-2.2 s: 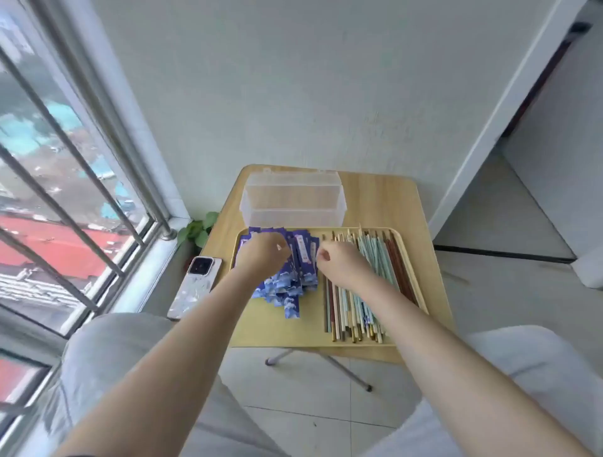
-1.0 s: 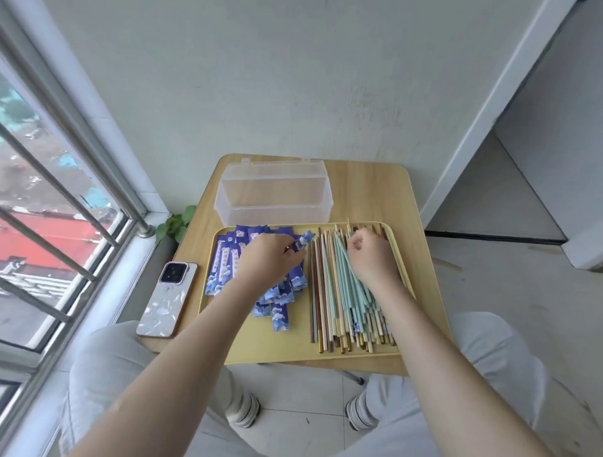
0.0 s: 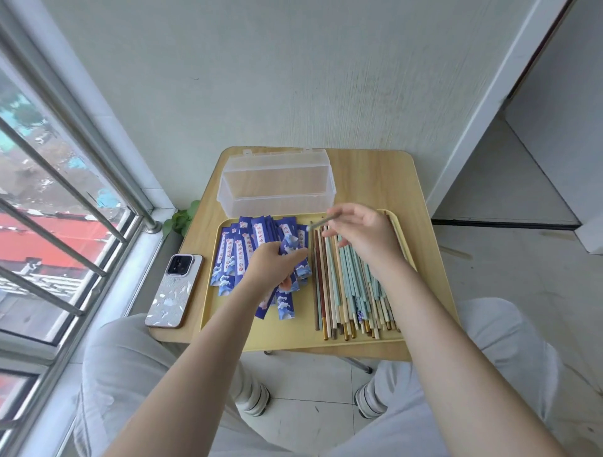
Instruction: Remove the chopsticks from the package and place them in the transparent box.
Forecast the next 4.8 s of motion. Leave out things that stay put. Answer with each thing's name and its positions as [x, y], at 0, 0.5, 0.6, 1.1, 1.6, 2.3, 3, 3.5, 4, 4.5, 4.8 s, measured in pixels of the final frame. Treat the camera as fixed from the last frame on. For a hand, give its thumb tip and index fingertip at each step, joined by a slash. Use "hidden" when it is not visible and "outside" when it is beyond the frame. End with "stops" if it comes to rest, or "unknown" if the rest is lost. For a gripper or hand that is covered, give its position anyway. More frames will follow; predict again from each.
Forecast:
blue paper chopstick sleeve: [277, 278] [280, 284] [283, 283] [286, 289] [287, 296] [287, 291] [283, 289] [279, 267] [258, 194] [257, 202] [261, 211]
mint green chopstick: [323, 221] [335, 213] [314, 235] [295, 266] [295, 273] [294, 268] [289, 276] [285, 250] [268, 183] [264, 191] [265, 197]
mint green chopstick: hidden hidden hidden hidden hidden hidden [334, 204] [292, 244] [270, 185] [265, 193] [267, 199]
left hand: [302, 252]/[289, 264] [311, 266]/[297, 274] [314, 263]/[300, 273] [307, 251]/[299, 259] [302, 257]/[300, 262] [300, 251]/[301, 256] [290, 268]/[296, 265] [283, 248]/[295, 248] [271, 175]/[277, 171] [259, 198]/[262, 184] [254, 208]/[252, 212]
right hand: [334, 222]/[328, 214] [335, 206]/[326, 218] [311, 228]/[310, 234] [350, 242]/[352, 234] [358, 267]/[354, 240] [347, 258]/[335, 252] [341, 191]/[332, 202] [317, 189]/[324, 163] [305, 164]/[299, 164] [286, 180]/[288, 182] [272, 207]/[278, 215]

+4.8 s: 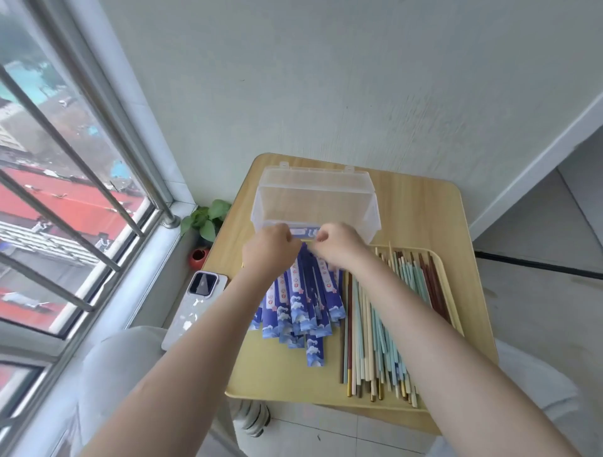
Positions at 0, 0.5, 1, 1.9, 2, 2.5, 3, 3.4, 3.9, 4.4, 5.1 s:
blue paper chopstick sleeve: hidden [287, 273] [317, 274] [321, 317] [318, 320] [301, 322] [308, 323] [319, 331] stops
mint green chopstick: [302, 226] [304, 240] [304, 240] hidden hidden hidden hidden hidden hidden hidden hidden
mint green chopstick: [304, 227] [306, 241] [306, 241] hidden hidden hidden hidden hidden hidden hidden hidden
mint green chopstick: hidden hidden hidden [375, 274] [376, 275] [379, 235] [320, 300] [327, 306] stops
mint green chopstick: hidden hidden hidden hidden hidden hidden hidden hidden hidden [360, 300] [382, 239]
left hand: [290, 238]/[286, 240] [277, 278]/[279, 256] [333, 277]/[312, 282] [330, 293]/[340, 284] [332, 295]/[335, 293] [332, 299]/[332, 303] [346, 290]/[336, 296] [342, 283]/[346, 292] [336, 282]/[341, 294] [329, 285]/[337, 292] [334, 284]/[347, 297]
right hand: [311, 241]/[316, 250] [296, 294]/[308, 300] [367, 250]/[362, 262] [378, 273]/[376, 261] [385, 268]/[371, 259] [371, 234]/[355, 255] [361, 246]/[370, 226] [378, 303]/[380, 288] [354, 307]/[363, 307] [357, 298]/[369, 310] [385, 234]/[372, 248]

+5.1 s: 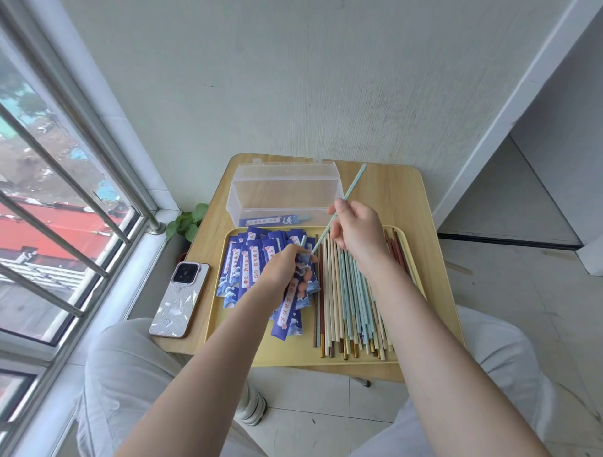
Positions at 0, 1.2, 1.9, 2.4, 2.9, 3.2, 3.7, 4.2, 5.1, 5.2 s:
blue paper chopstick sleeve: [290, 299] [270, 213] [267, 203] [268, 210] stops
blue paper chopstick sleeve: hidden hidden hidden hidden [278, 251] [280, 234] [306, 236] [307, 256] [313, 271] [314, 271]
mint green chopstick: [295, 277] [283, 207] [276, 197] [275, 208] [275, 208] [275, 208] hidden hidden hidden hidden
mint green chopstick: [339, 208] [285, 209] [278, 199] [278, 209] [278, 209] [278, 209] hidden hidden hidden hidden
left hand: [302, 253]/[315, 264] [292, 193]/[295, 210] [267, 213]/[271, 203] [265, 224]/[269, 227] [266, 239]/[270, 241] [281, 222]/[291, 231] [290, 218]/[288, 201] [330, 240]/[317, 253] [337, 263]/[330, 262] [338, 264]/[330, 262]
right hand: [340, 203]/[329, 215] [311, 195]/[308, 195] [303, 192]/[304, 192] [270, 252]/[290, 260] [277, 260]/[290, 260] [283, 252]/[294, 249] [311, 239]/[314, 229] [380, 256]/[382, 244] [374, 271]/[368, 266] [372, 272]/[367, 269]

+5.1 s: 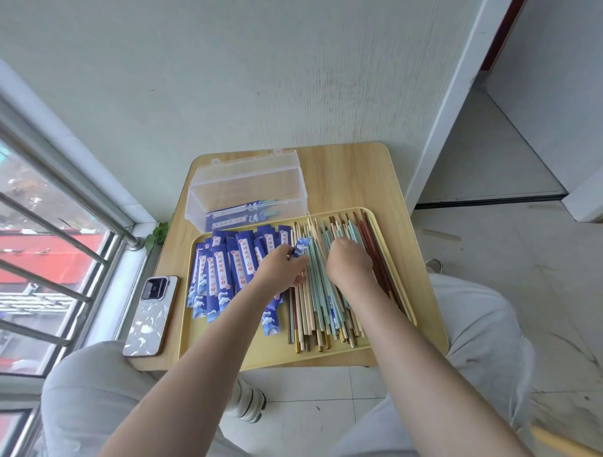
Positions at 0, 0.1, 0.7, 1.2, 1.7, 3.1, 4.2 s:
blue paper chopstick sleeve: [283, 267] [283, 267] [282, 269] [266, 281] [267, 278] [269, 283] [247, 242]
mint green chopstick: hidden hidden [328, 256] [308, 200] [288, 217] [273, 262] [256, 226]
mint green chopstick: hidden hidden hidden hidden hidden [317, 197] [261, 223]
left hand: [306, 256]/[299, 255] [306, 256]/[299, 255] [298, 258]/[291, 252] [291, 257]/[279, 264] [292, 254]/[282, 261] [291, 256]/[282, 261] [278, 224]/[261, 236]
right hand: [345, 257]/[340, 253] [343, 259]/[339, 256] [327, 244]/[330, 251] [297, 210]/[293, 206] [289, 212]/[288, 227] [300, 190]/[287, 210] [283, 177]/[280, 168]

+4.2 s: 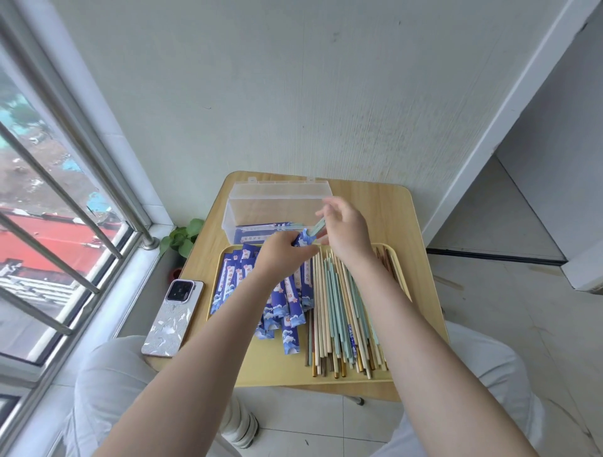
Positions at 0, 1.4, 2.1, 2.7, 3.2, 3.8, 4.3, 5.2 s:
blue paper chopstick sleeve: [285, 259] [262, 221] [263, 228] stops
blue paper chopstick sleeve: hidden hidden [286, 276] [294, 258] [304, 262] [295, 282] [294, 302] [289, 301]
mint green chopstick: [296, 245] [272, 220] [271, 226] hidden hidden hidden hidden hidden
mint green chopstick: [301, 243] [274, 221] [273, 227] hidden hidden hidden hidden hidden
left hand: [314, 246]/[298, 255] [271, 226]/[264, 212] [284, 281]/[266, 267] [286, 263]/[293, 264] [307, 244]/[309, 238] [311, 257]/[309, 270] [313, 284]/[306, 281] [315, 292]/[300, 295]
right hand: [327, 205]/[323, 197] [307, 213]/[302, 215] [288, 291]/[295, 283] [296, 249]/[296, 256] [320, 270]/[328, 270] [342, 295]/[348, 299] [340, 294]/[344, 299] [349, 228]/[337, 238]

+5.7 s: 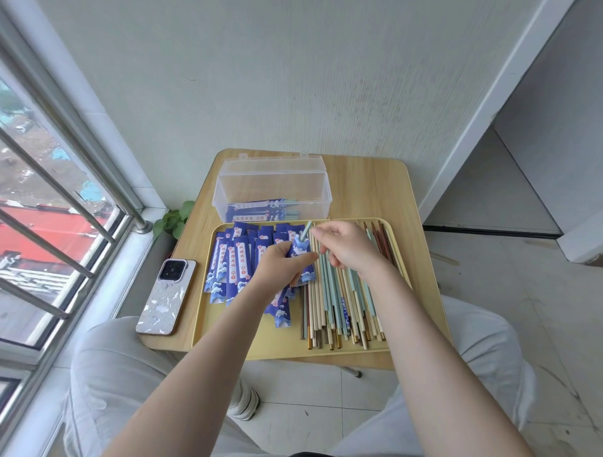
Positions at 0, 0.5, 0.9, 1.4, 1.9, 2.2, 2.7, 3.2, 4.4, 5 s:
blue paper chopstick sleeve: [285, 277] [287, 280] [286, 280] [284, 276] [284, 277] [277, 245] [278, 189] [255, 201] stops
blue paper chopstick sleeve: hidden hidden hidden hidden hidden hidden hidden hidden [288, 242] [285, 268]
mint green chopstick: [294, 258] [291, 262] [290, 262] [289, 263] [293, 259] [285, 232] [290, 185] [265, 199] stops
mint green chopstick: hidden hidden [326, 244] [335, 194] [309, 231] [287, 231] [292, 187] [267, 201] stops
left hand: [315, 255]/[301, 261] [308, 253]/[301, 260] [304, 254]/[297, 259] [307, 256]/[298, 262] [311, 255]/[300, 262] [303, 232]/[287, 241] [272, 201]/[255, 176] [259, 217]/[248, 192] [307, 246]/[299, 226] [304, 254]/[291, 263]
right hand: [315, 229]/[313, 234] [328, 269]/[332, 271] [325, 225]/[316, 222] [319, 197]/[310, 216] [311, 197]/[332, 177] [303, 199]/[292, 201] [322, 180]/[320, 177] [298, 184]/[295, 181] [296, 231]/[297, 231] [328, 269]/[334, 268]

